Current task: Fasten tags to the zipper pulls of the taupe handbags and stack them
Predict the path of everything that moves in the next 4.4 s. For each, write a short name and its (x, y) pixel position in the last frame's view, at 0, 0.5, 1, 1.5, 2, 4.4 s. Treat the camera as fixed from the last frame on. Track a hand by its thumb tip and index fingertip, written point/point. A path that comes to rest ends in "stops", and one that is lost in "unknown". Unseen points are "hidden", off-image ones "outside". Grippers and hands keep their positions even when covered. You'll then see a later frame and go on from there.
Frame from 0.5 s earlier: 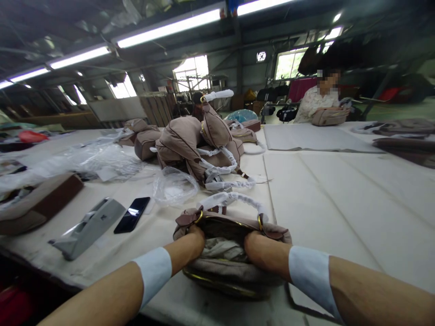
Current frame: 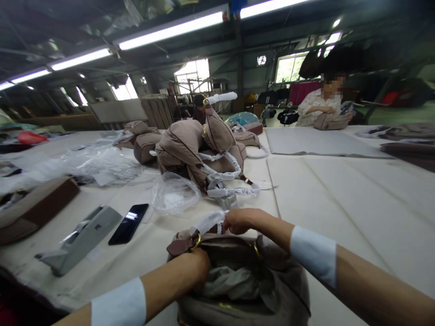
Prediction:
taupe handbag with wrapped handles: hidden (242, 278) (235, 267) (218, 254) (204, 243) (202, 269)
coiled dark brown strap: (222, 226) (213, 222) (205, 249) (208, 242) stops
large cream paper sheet: (353, 213) (353, 213) (353, 213) (353, 213) (405, 249) (391, 241)
right hand: (225, 232)/(226, 229) (221, 229)/(217, 221) (211, 264)/(211, 253) (243, 223)/(233, 216) (369, 318)/outside (316, 264)/(323, 272)

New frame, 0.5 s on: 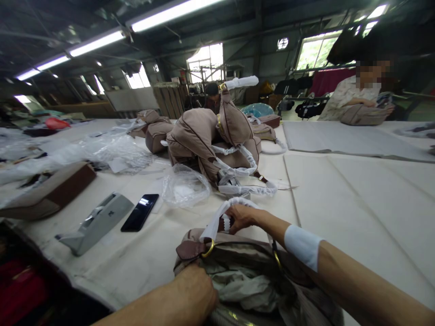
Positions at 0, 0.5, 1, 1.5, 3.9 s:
taupe handbag with wrapped handles: (255, 285) (249, 274) (230, 256) (215, 242) (213, 270)
coiled dark brown strap: (226, 222) (218, 252) (221, 245) stops
large cream paper sheet: (367, 217) (367, 217) (367, 217) outside outside
left hand: (200, 304)/(202, 309) (208, 276)/(207, 283) unknown
right hand: (235, 231)/(230, 222) (225, 270)/(224, 257) (268, 233)/(255, 222) outside (346, 284)/(354, 293)

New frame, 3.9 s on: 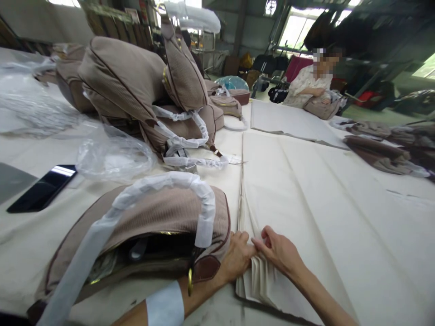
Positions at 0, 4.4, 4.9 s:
large cream paper sheet: (326, 222) hidden (219, 221)
right hand: (259, 238)/(262, 244) (257, 235)/(256, 239) (260, 240)/(249, 236)

